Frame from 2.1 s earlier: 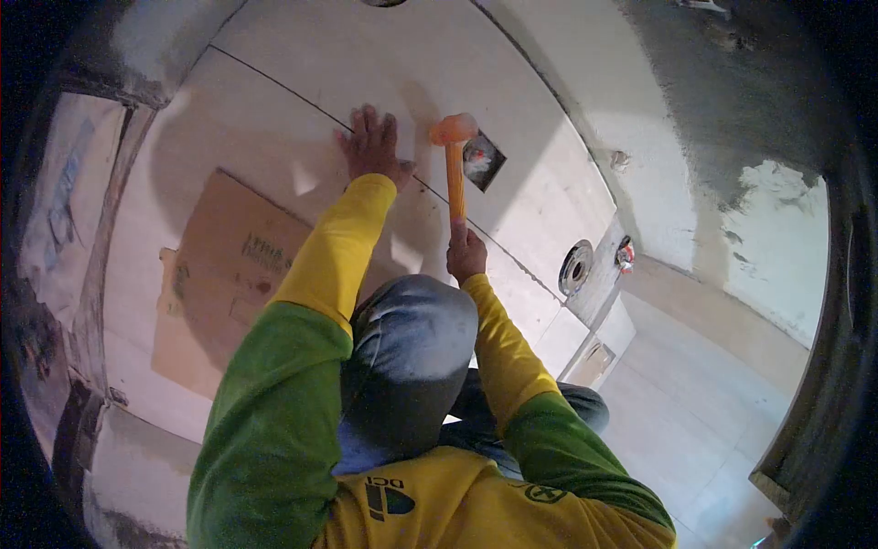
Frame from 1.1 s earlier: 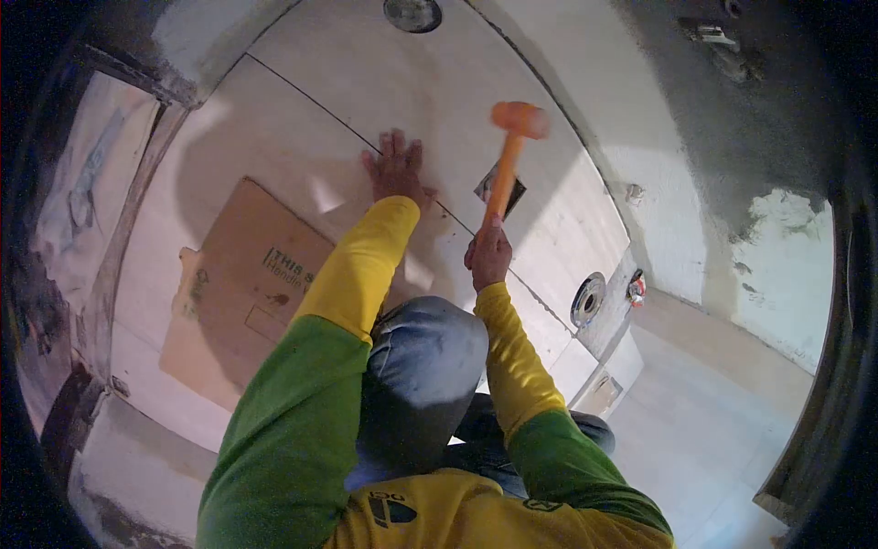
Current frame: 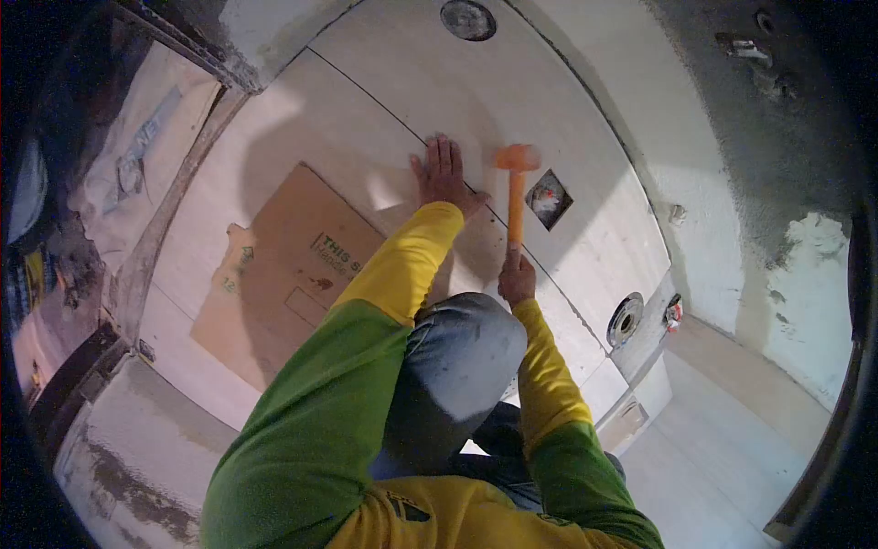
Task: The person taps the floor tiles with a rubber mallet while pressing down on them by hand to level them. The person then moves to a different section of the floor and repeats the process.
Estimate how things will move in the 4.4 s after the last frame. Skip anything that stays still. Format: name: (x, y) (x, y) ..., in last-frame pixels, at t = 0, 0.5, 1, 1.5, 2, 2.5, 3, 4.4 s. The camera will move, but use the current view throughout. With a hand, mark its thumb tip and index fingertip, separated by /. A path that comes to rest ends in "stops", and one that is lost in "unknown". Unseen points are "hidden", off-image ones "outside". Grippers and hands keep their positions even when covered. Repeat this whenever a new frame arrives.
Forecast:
orange rubber mallet: (516, 196) (554, 196) (527, 202) (541, 233) (500, 194) (509, 202) (564, 223) (529, 208)
right hand: (519, 245)/(515, 258) (531, 241)/(516, 257) (519, 251)/(514, 271) (513, 261)/(503, 273) (502, 247)/(500, 266) (510, 250)/(504, 262) (538, 261)/(521, 275) (521, 254)/(510, 273)

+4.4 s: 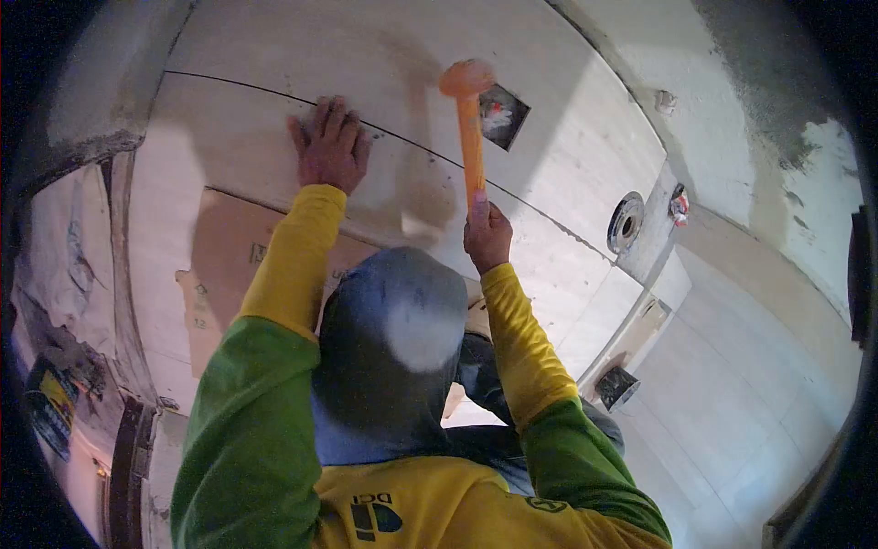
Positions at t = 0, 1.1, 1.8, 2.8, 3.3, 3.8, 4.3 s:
orange rubber mallet: (471, 135) (549, 219) (520, 214) (492, 194) (487, 193) (484, 194) (492, 166)
right hand: (474, 193)/(468, 216) (524, 254)/(498, 269) (517, 254)/(491, 268) (487, 238)/(472, 255) (487, 236)/(476, 252) (485, 237)/(472, 252) (484, 215)/(470, 235)

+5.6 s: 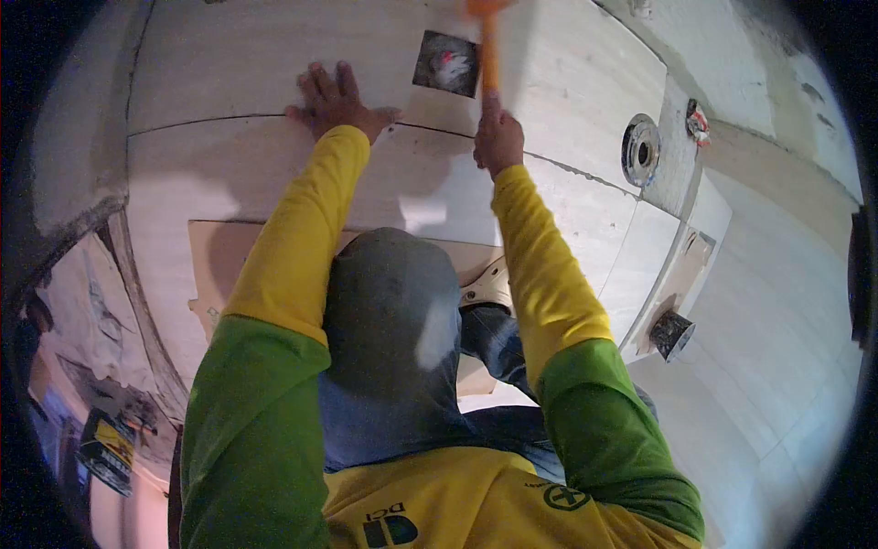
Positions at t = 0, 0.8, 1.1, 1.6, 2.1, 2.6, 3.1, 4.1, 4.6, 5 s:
orange rubber mallet: (490, 51) (530, 44) (534, 23) outside (515, 21) (549, 47) (574, 64) (469, 35) (573, 62) (541, 97)
right hand: (499, 82)/(487, 107) (505, 77)/(489, 106) (517, 47)/(501, 75) outside/(497, 18) (516, 39)/(505, 70) (532, 84)/(517, 111) (537, 101)/(518, 129) (481, 79)/(478, 103) (547, 105)/(525, 131) (541, 140)/(518, 159)

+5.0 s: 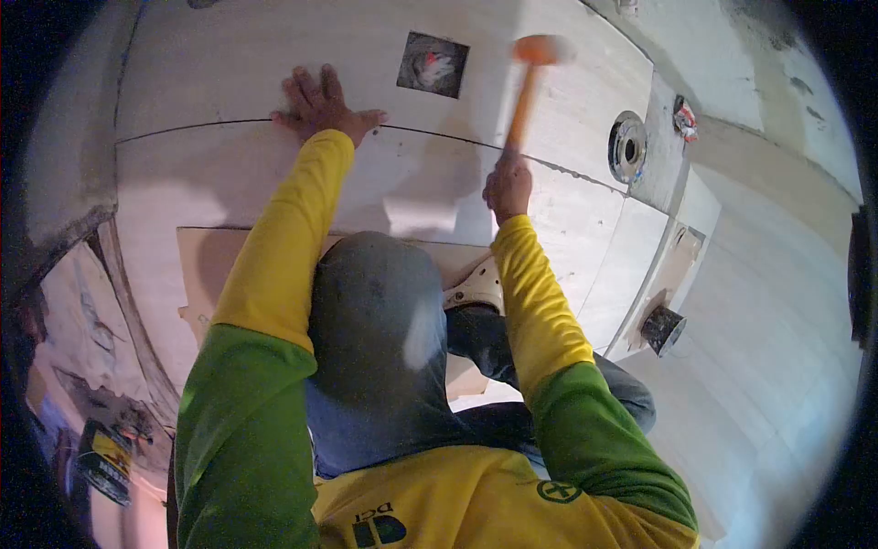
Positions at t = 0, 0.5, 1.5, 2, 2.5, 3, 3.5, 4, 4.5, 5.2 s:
orange rubber mallet: (525, 96) (546, 82) (514, 141) (520, 140) (554, 131) (510, 114) (521, 92) (530, 141) (452, 152) (392, 89)
right hand: (526, 139)/(503, 158) (524, 130)/(504, 154) (501, 192)/(492, 210) (503, 189)/(497, 204) (532, 179)/(509, 199) (505, 159)/(490, 187) (505, 131)/(494, 154) (491, 196)/(479, 212) (455, 204)/(451, 223) (413, 156)/(409, 182)

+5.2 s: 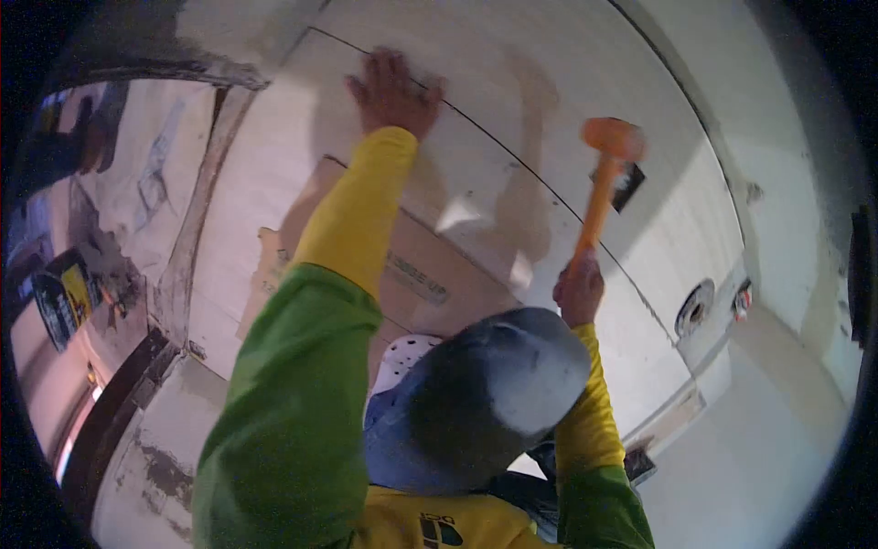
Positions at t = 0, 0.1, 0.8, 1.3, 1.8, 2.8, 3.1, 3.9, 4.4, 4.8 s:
orange rubber mallet: (602, 185) (628, 181) (595, 83) (521, 28) (432, 19) (583, 52) (622, 44) outside outside outside
right hand: (590, 248)/(569, 263) (599, 233)/(576, 246) (567, 142)/(559, 157) (526, 90)/(529, 113) (464, 46)/(478, 68) (587, 102)/(571, 131) (623, 81)/(602, 108) (544, 5)/(547, 24) outside outside

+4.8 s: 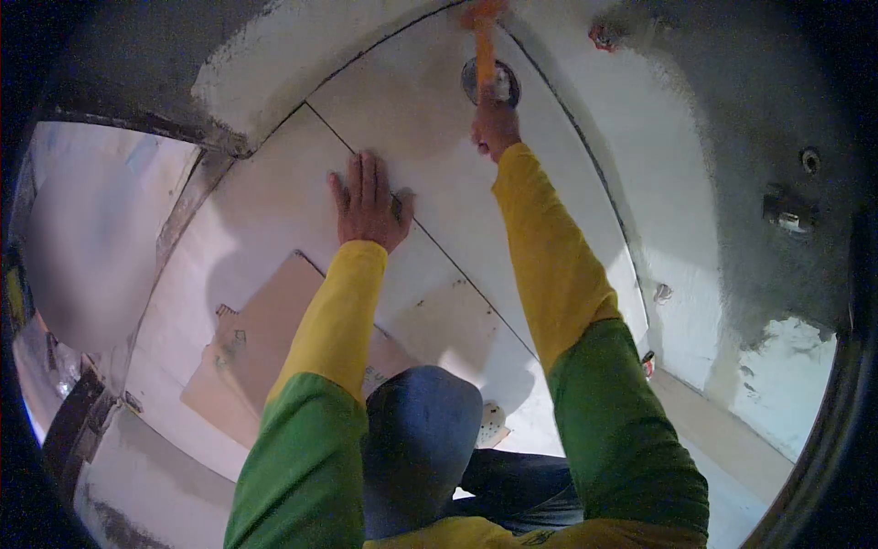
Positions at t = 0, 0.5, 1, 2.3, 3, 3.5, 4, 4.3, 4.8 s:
orange rubber mallet: (484, 55) (490, 179) (474, 229) (529, 308) (555, 371) (570, 376) (576, 353) (595, 327) (631, 276)
left hand: (408, 192)/(378, 156) (404, 194)/(377, 156) (403, 191)/(379, 156) (413, 191)/(397, 152) (493, 296)/(516, 246) (485, 291)/(516, 243) unknown
right hand: (486, 73)/(483, 99) (486, 243)/(475, 258) (488, 279)/(487, 290) (536, 354)/(524, 364) (550, 404)/(538, 405) (559, 411)/(542, 411) (567, 384)/(550, 382) (586, 356)/(567, 354) (611, 313)/(590, 308)

